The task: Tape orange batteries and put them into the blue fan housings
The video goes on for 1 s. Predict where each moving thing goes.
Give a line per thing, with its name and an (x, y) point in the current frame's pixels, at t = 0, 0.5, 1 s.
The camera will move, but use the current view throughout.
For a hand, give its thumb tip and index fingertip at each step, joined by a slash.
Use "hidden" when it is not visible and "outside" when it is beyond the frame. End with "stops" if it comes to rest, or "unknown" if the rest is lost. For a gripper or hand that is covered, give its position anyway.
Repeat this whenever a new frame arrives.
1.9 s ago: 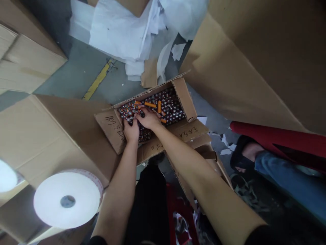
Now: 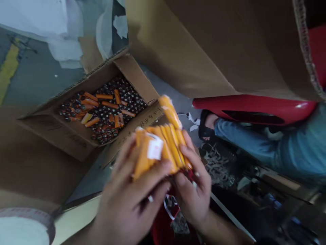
bunch of orange batteries: (160, 146) (185, 147) (174, 150)
left hand: (160, 178)/(173, 159) (176, 148)/(178, 136) (162, 148)/(162, 145)
right hand: (177, 178)/(182, 152) (199, 153)/(198, 146) (183, 157)/(180, 159)

